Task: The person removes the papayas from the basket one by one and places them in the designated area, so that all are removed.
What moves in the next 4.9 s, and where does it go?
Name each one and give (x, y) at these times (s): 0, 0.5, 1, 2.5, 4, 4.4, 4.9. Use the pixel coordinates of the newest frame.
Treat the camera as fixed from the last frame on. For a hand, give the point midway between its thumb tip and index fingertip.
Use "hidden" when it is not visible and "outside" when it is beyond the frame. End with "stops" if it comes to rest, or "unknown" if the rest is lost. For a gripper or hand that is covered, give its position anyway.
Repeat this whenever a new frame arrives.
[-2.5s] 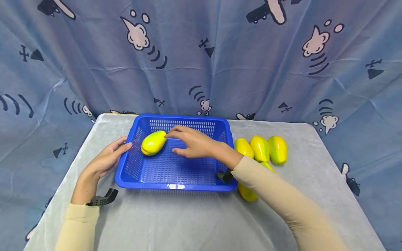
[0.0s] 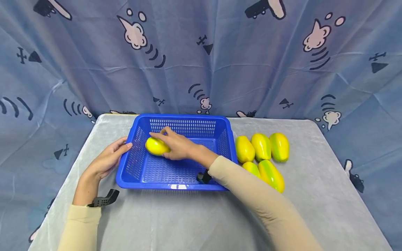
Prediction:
yellow-green papaya: (158, 146) (160, 144) (167, 143) (192, 143) (224, 146) (241, 151) (257, 157)
right hand: (163, 144) (165, 145) (172, 143) (197, 142) (233, 144) (250, 149) (268, 157)

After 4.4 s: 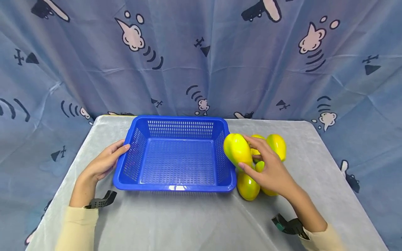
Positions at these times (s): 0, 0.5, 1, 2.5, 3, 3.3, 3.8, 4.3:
yellow-green papaya: (238, 151) (254, 158) (274, 160) (290, 173) (287, 178) stops
right hand: (247, 150) (264, 157) (284, 160) (299, 170) (296, 173) (296, 173) (298, 172) (303, 166)

